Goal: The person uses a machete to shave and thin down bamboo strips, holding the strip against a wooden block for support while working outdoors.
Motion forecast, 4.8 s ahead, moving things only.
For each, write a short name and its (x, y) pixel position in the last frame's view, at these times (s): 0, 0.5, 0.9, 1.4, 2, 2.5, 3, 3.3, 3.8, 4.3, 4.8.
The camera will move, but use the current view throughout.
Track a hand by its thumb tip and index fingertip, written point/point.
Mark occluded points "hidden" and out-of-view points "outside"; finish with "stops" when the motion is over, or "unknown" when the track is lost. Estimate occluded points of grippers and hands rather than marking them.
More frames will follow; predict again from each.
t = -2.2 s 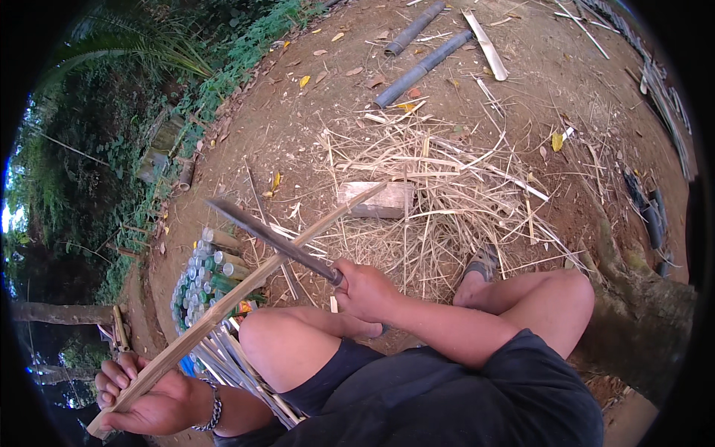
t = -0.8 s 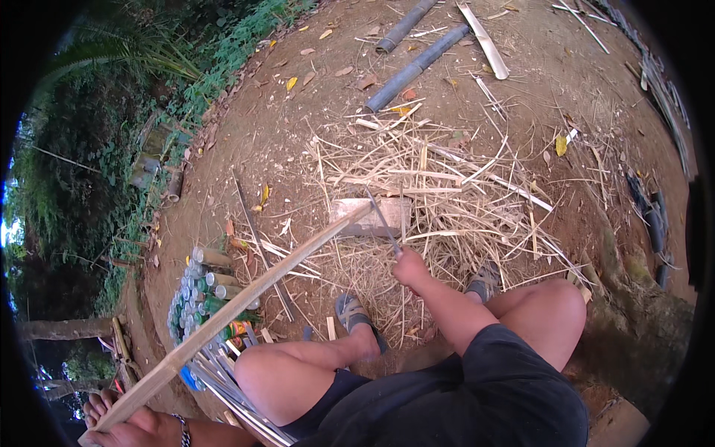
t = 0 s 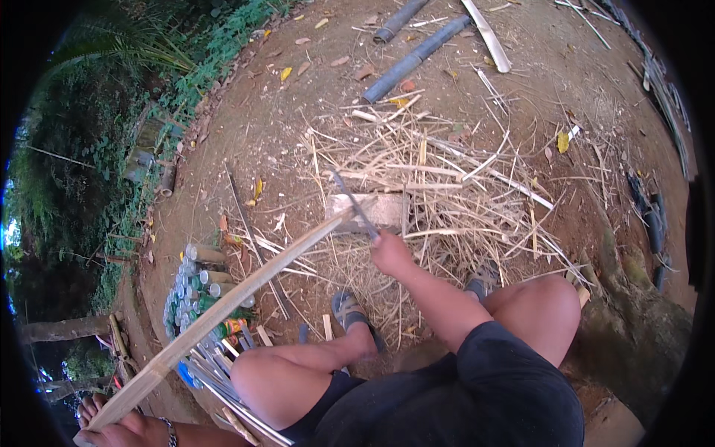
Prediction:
machete: (360, 212) (358, 217) (401, 228) (308, 277) (271, 306) (340, 250) (402, 233) (407, 229) (410, 227) (346, 251) (257, 302)
bamboo strip with dark outer skin: (248, 287) (246, 288) (234, 311) (224, 378) (235, 377) (244, 340) (251, 314) (257, 299) (223, 302) (205, 347) (200, 361)
left hand: (82, 429)/(85, 415) (83, 427)/(84, 410) outside/(103, 430) outside unknown
right hand: (377, 247)/(378, 239) (385, 252)/(388, 243) (395, 255)/(400, 258) (348, 328)/(350, 313) (344, 334)/(345, 319) (373, 294)/(373, 286) (412, 262)/(412, 252) (405, 257)/(408, 252) (404, 254)/(408, 254) (360, 292)/(364, 279) (313, 346)/(314, 331)

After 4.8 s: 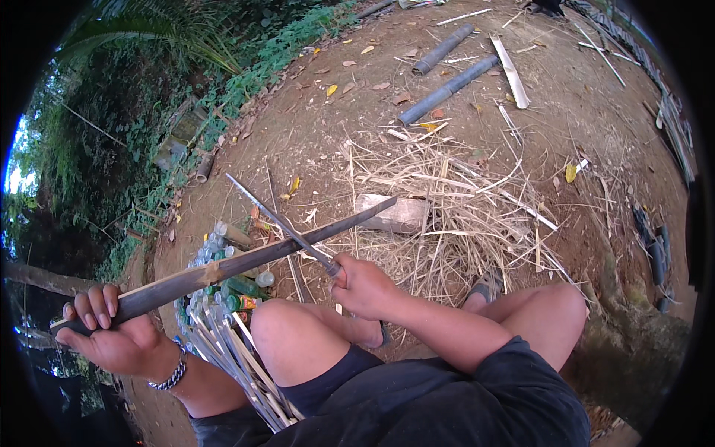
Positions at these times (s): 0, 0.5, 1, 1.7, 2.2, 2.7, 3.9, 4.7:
machete: (299, 239) (335, 231) (360, 230) (416, 233) (413, 237) (299, 269) (362, 231) (334, 254)
bamboo strip with dark outer skin: (246, 260) (244, 264) (251, 259) (268, 240) (262, 248) (269, 266) (286, 253) (284, 258)
left hand: (61, 337)/(74, 316) (54, 329)/(72, 321) (49, 318)/(67, 314) (47, 269)/(62, 277) (55, 297)/(69, 285) (70, 349)/(84, 334) (59, 316)/(72, 320) (74, 356)/(82, 325)
right hand: (338, 286)/(341, 274) (365, 273)/(369, 264) (387, 265)/(389, 259) (416, 256)/(417, 250) (413, 259)/(417, 260) (356, 289)/(355, 283) (397, 256)/(397, 254) (383, 270)/(381, 263)

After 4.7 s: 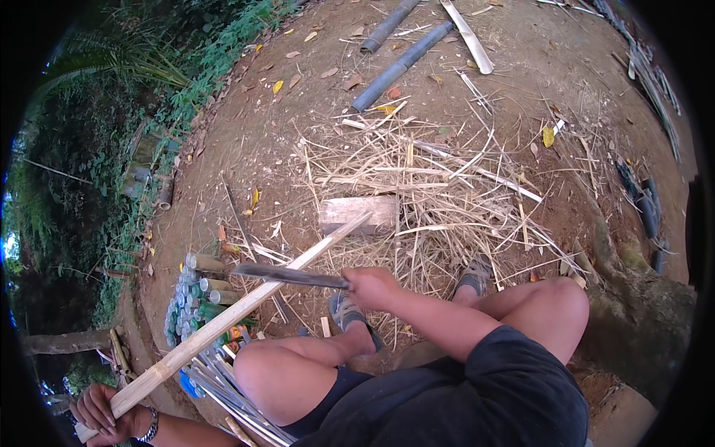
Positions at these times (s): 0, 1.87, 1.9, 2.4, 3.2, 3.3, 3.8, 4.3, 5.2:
machete: (304, 278) (317, 232) (320, 224) (316, 223) (351, 217) (309, 233) (323, 222) (344, 225) (338, 221)
bamboo strip with dark outer skin: (248, 303) (232, 280) (231, 276) (229, 275) (230, 280) (229, 282) (230, 277) (224, 291) (216, 298)
right hand: (359, 286)/(356, 278) (336, 246)/(340, 264) (342, 239)/(344, 256) (338, 240)/(340, 258) (346, 232)/(341, 250) (336, 237)/(335, 257) (346, 238)/(344, 257) (346, 240)/(345, 258) (342, 243)/(342, 263)

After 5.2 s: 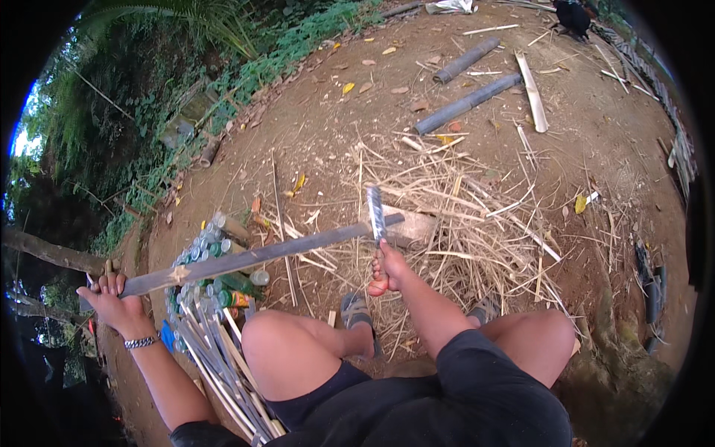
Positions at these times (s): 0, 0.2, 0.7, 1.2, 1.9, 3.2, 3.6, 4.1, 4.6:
machete: (378, 226) (372, 228) (444, 227) (461, 246) (461, 219) (556, 288) (555, 288) (556, 307) (555, 275)
bamboo strip with dark outer skin: (248, 258) (250, 260) (265, 279) (200, 362) hidden hidden hidden hidden hidden
bamboo strip with dark outer skin: (512, 216) (512, 216) (512, 216) (512, 216) (512, 216) (512, 216) (489, 203) (540, 182) (490, 44)
left hand: (78, 293)/(96, 292) (80, 295)/(97, 292) (152, 326)/(162, 309) outside/(194, 443) (262, 367)/(269, 367) (519, 219)/(514, 217) (513, 226)/(515, 224) (538, 179)/(539, 178) (499, 18)/(484, 12)
right hand: (375, 247)/(370, 265) (376, 245)/(372, 262) (439, 240)/(435, 250) (456, 254)/(452, 267) (458, 238)/(458, 246) (551, 299)/(549, 305) (552, 300)/(550, 305) (545, 317)/(542, 323) (541, 289)/(539, 294)

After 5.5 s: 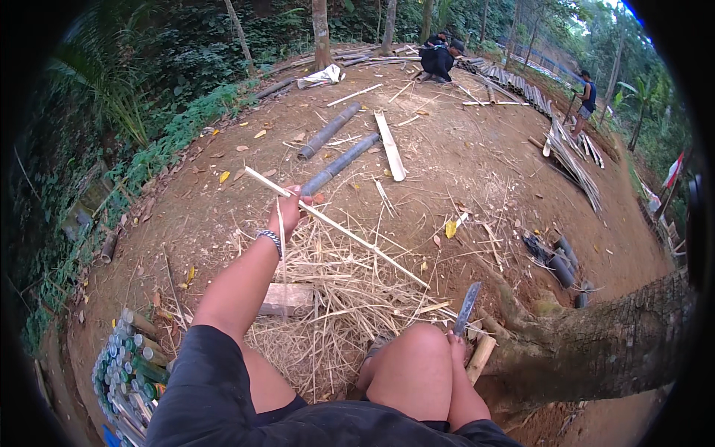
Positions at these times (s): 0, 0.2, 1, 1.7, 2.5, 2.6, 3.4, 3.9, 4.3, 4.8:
machete: (464, 315) (461, 320) (460, 328) (474, 287) (310, 301) (295, 316) (229, 330) (271, 316) (290, 309) (261, 317)
bamboo strip with dark outer skin: (333, 225) (327, 191) (244, 126) (141, 170) (159, 320) (158, 324) (170, 359) (180, 350) (187, 342) (187, 338)
left hand: (299, 186)/(304, 188) (284, 122)/(297, 129) (330, 199)/(326, 195) (48, 134)/(97, 96) (50, 345)/(67, 321) (51, 351)/(69, 331) (71, 411)/(89, 394) (66, 402)/(86, 387) (58, 393)/(82, 379) unknown
right hand: (449, 331)/(448, 339) (449, 336)/(448, 344) (448, 342)/(445, 348) (466, 310)/(467, 314) (316, 336)/(319, 330) (305, 342)/(309, 337) (266, 358)/(268, 352) (283, 341)/(287, 338) (303, 333)/(305, 330) (304, 332)/(306, 328)

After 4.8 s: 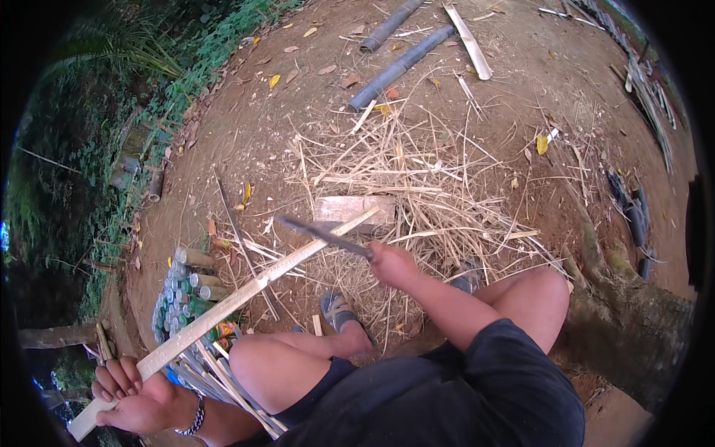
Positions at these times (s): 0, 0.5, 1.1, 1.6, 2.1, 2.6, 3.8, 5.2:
machete: (335, 240) (380, 232) (294, 272) (337, 254) (366, 232) (338, 236) (376, 241) (308, 252)
bamboo strip with dark outer skin: (244, 294) (236, 294) (233, 332) (229, 330) (241, 301) (244, 290) (215, 316) (224, 319)
left hand: (98, 418)/(116, 398) (96, 404)/(110, 382) (122, 446)/(132, 415) (118, 446)/(129, 414) (109, 430)/(123, 403) (95, 420)/(112, 392) (101, 404)/(103, 375) (100, 424)/(114, 402)
right hand: (387, 259)/(389, 252) (386, 263)/(392, 256) (344, 305)/(345, 295) (374, 287)/(376, 281) (390, 265)/(393, 260) (389, 260)/(389, 252) (377, 261)/(381, 255) (358, 285)/(356, 278)

